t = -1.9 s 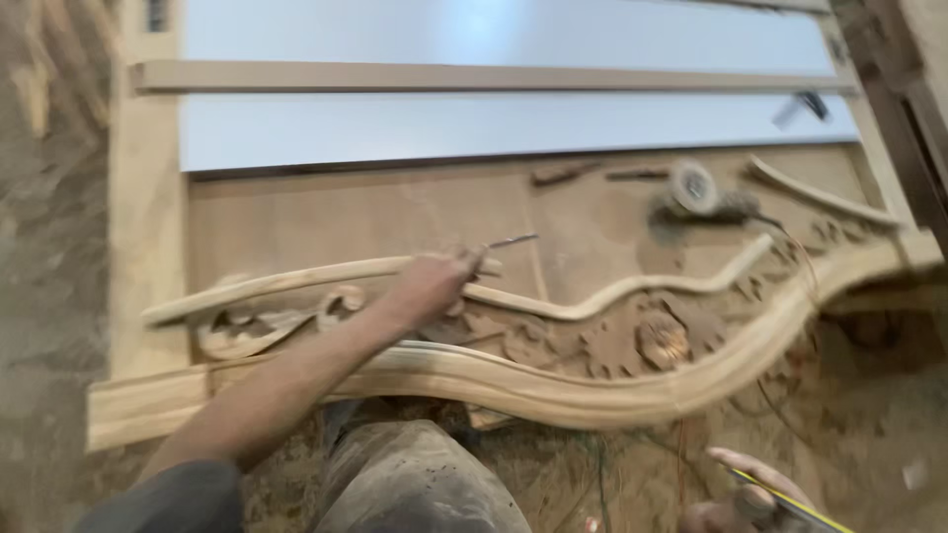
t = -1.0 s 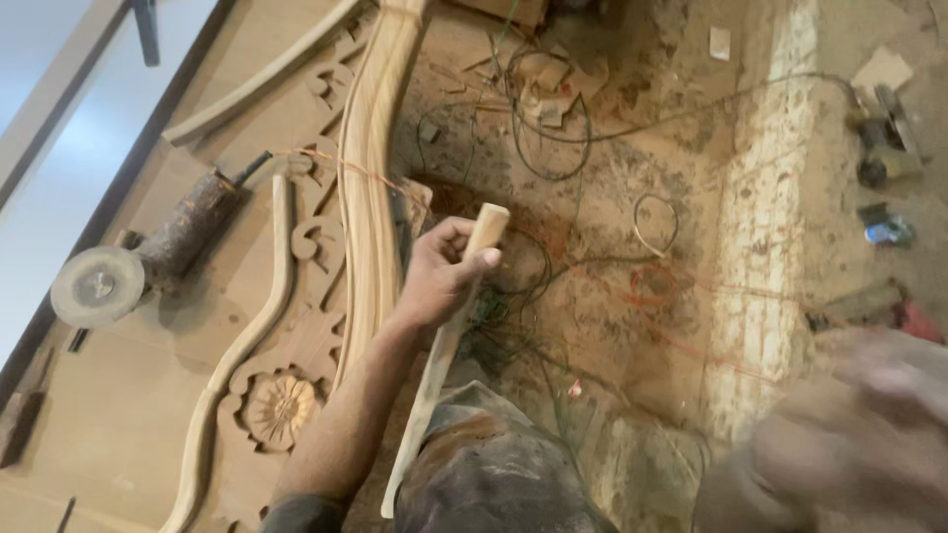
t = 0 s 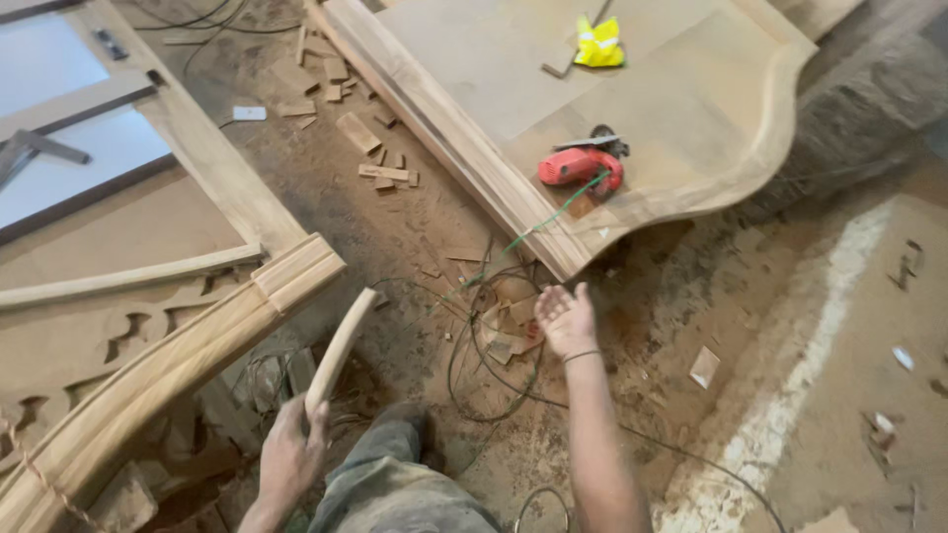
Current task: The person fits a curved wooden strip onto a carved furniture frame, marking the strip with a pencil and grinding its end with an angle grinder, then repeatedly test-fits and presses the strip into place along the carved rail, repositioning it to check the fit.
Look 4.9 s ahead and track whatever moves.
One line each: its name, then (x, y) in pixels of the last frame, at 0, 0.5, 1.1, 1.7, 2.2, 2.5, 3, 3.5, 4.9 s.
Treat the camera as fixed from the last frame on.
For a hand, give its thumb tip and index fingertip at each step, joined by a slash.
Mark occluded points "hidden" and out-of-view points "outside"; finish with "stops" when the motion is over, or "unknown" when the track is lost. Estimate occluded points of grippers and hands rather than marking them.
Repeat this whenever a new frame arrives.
arched wooden strip: (314, 400) (240, 328) (221, 322) (230, 327) (245, 329) (252, 328) (258, 328) (264, 323) (253, 299)
red handheld power saw: (582, 166) (582, 166) (566, 163) (431, 211) (390, 226) (389, 230) (390, 228) (394, 226) (516, 164)
left hand: (323, 404)/(312, 398) (284, 294)/(274, 271) (308, 270)/(291, 260) (320, 266)/(303, 257) (332, 263)/(311, 254) (341, 261)/(317, 252) (347, 259)/(324, 249) (350, 259)/(330, 247) (215, 295)/(203, 345)
right hand: (586, 281)/(555, 286) (632, 198)/(591, 191) (593, 156)/(586, 156) (475, 222)/(471, 219) (437, 239)/(430, 230) (439, 233)/(435, 227) (444, 227)/(441, 223) (445, 226)/(443, 224) (512, 151)/(514, 144)

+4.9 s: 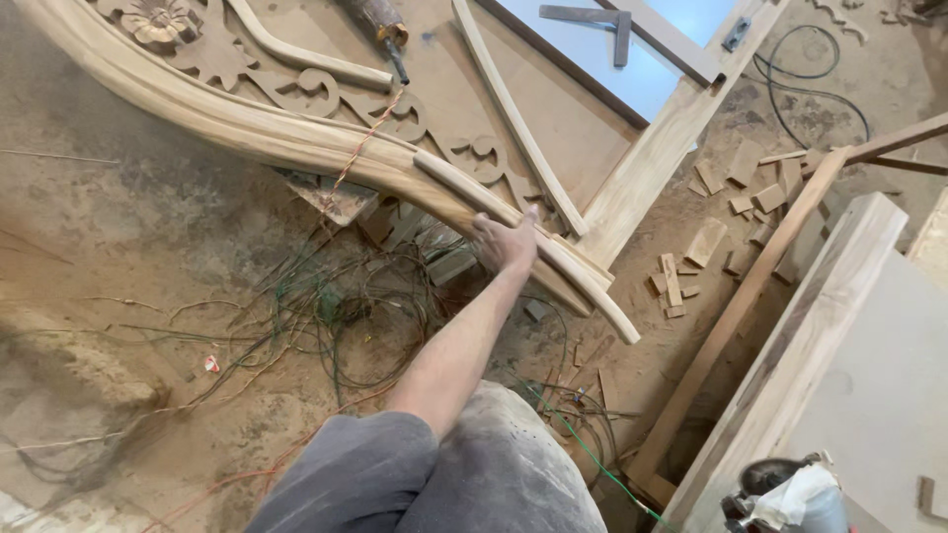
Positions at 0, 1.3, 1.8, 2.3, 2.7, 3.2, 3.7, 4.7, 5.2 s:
arched wooden strip: (533, 241) (567, 281) (573, 296) (566, 286) (565, 284) (558, 280) (540, 257) (574, 307) (379, 372)
red handheld power saw: (792, 500) (684, 444) (676, 417) (677, 416) (682, 413) (692, 401) (763, 459) outside hidden
left hand: (529, 211)/(481, 214) (595, 315)/(596, 301) (599, 322)/(604, 308) (600, 329)/(603, 308) (602, 335)/(607, 312) (602, 337)/(607, 315) (589, 322)/(600, 306) (608, 311)/(603, 279) (363, 315)/(347, 303)
right hand: (802, 478)/(813, 480) (683, 471)/(689, 465) (679, 449)/(683, 440) (687, 448)/(687, 443) (689, 447)/(689, 443) (697, 431)/(697, 425) (784, 492)/(790, 485) outside (495, 389)/(515, 358)

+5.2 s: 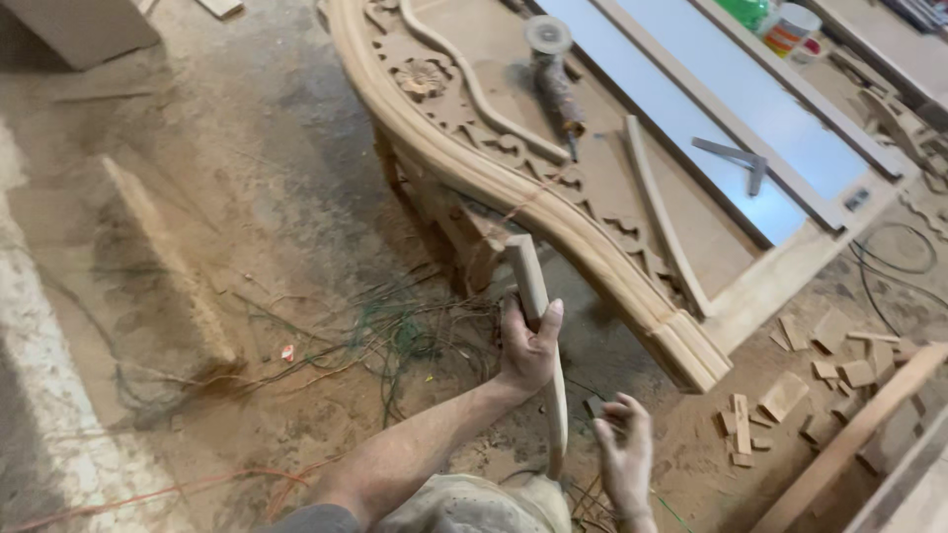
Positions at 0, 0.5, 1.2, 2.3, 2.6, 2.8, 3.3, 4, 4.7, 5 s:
arched wooden strip: (550, 355) (363, 193) outside outside outside outside outside outside outside outside
wavy wooden strip: (419, 33) (419, 33) (419, 33) (419, 33) (419, 33) (419, 33) (419, 33) (409, 47) (404, 51) (403, 58)
left hand: (555, 304)/(540, 294) (365, 180)/(353, 186) (224, 137)/(221, 155) outside outside outside outside outside/(406, 2) stops
right hand: (607, 426)/(628, 406) (460, 294)/(470, 279) outside outside outside outside (384, 1)/(397, 6) (446, 89)/(462, 91) (454, 104)/(462, 97) (452, 109)/(462, 103)

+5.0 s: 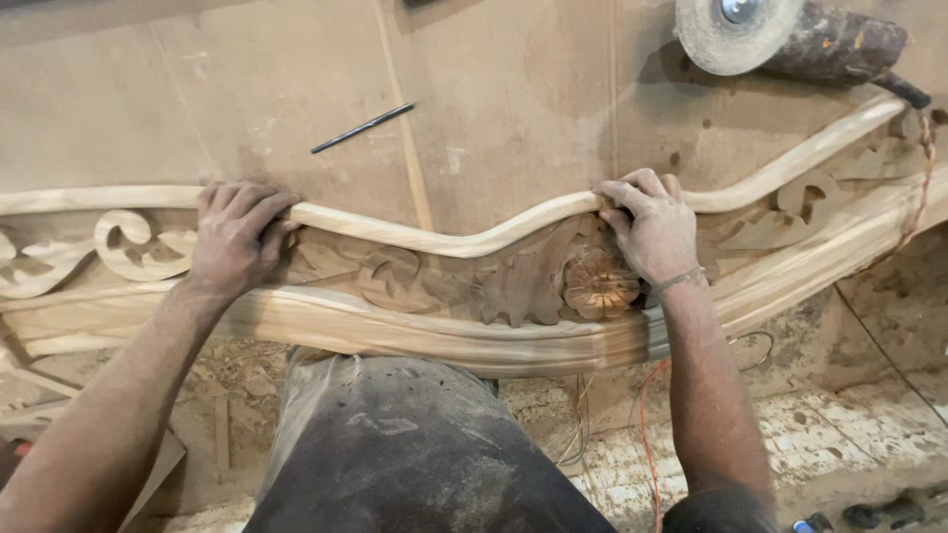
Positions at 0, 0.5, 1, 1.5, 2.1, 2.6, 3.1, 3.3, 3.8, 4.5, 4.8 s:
arched wooden strip: (126, 195) (90, 196) (98, 185) (136, 174) (156, 156) (126, 185) outside outside outside stops
wavy wooden strip: (452, 246) (471, 235) (473, 237) (451, 239) (452, 239) (445, 244) (440, 242) (448, 245) (438, 248) (438, 236) (438, 237)
left hand: (291, 224)/(293, 198) (307, 217)/(296, 188) (193, 188)/(177, 162) (187, 190)/(180, 170) (204, 181)/(185, 162) (159, 206)/(142, 183) outside (13, 208)/outside (329, 235)/(322, 209) (580, 207)/(584, 175) (574, 210)/(588, 174)
right hand: (603, 213)/(602, 191) (612, 199)/(606, 172) (382, 224)/(380, 181) (346, 206)/(340, 177) (345, 200)/(339, 167) (336, 205)/(334, 181) (330, 214)/(324, 183) (370, 223)/(378, 190) (627, 253)/(647, 226) (606, 200)/(604, 177) (604, 200)/(601, 178)

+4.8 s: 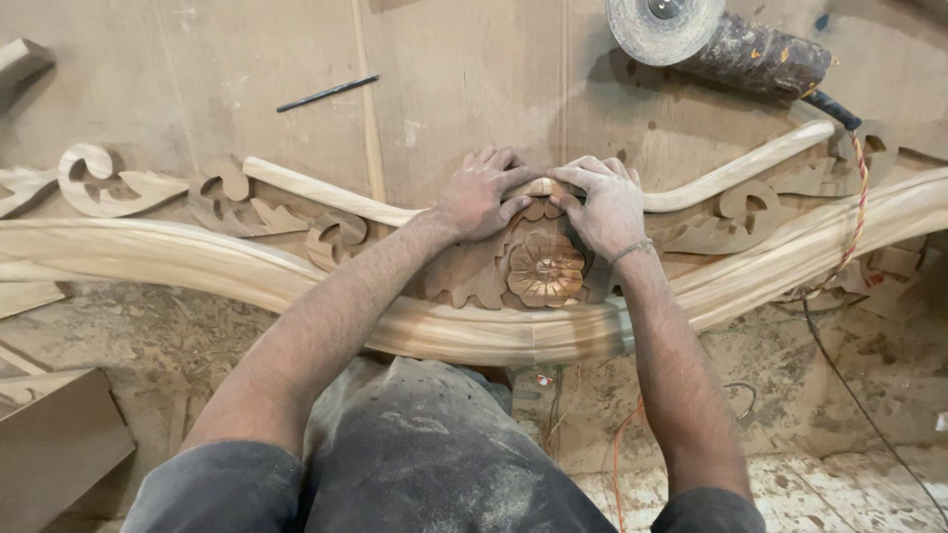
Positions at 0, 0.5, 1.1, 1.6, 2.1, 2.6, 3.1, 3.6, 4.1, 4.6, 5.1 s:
arched wooden strip: (18, 62) (18, 62) (18, 62) (18, 62) (18, 62) (18, 62) (18, 62) (18, 62) (18, 62) outside outside
wavy wooden strip: (393, 216) (395, 218) (397, 215) (400, 218) (412, 216) (416, 208) (400, 208) (386, 214) stops
wavy wooden strip: (693, 192) (698, 193) (694, 198) (696, 196) (712, 179) (706, 175) (700, 183) (675, 197) stops
left hand: (526, 204)/(542, 172) (525, 208)/(530, 177) (528, 216)/(525, 188) (532, 216)/(531, 189) (553, 198)/(544, 172) (550, 186)/(547, 161) (558, 190)/(545, 165) (410, 288)/(396, 255) (255, 256)/(236, 236) outside outside
right hand: (553, 196)/(552, 174) (554, 203)/(557, 176) (557, 209)/(562, 183) (559, 208)/(563, 182) (567, 194)/(571, 169) (568, 181)/(574, 155) (565, 189)/(579, 157) (545, 269)/(572, 247) (556, 254)/(584, 237) unknown

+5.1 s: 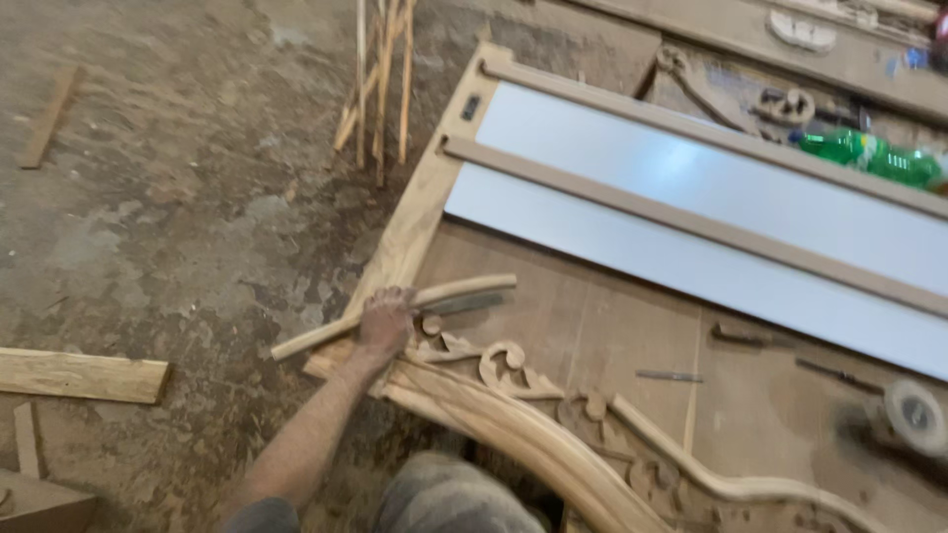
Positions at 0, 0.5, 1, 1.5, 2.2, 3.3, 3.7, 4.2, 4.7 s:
arched wooden strip: (393, 303) (459, 313) (502, 335) (506, 337) (516, 339) (516, 337) (515, 340) (512, 337) (507, 334)
left hand: (419, 306)/(417, 289) (460, 326)/(474, 313) (500, 354)/(512, 342) (505, 359)/(517, 346) (555, 385)/(566, 375) (561, 384)/(571, 376) (564, 378)/(577, 370) (568, 374)/(577, 369) (539, 364)/(551, 355)
right hand: (762, 507)/(797, 532) outside outside outside (609, 427)/(622, 412) (609, 421)/(622, 408) (606, 412)/(618, 399) (607, 409)/(620, 396) (608, 419)/(622, 403)

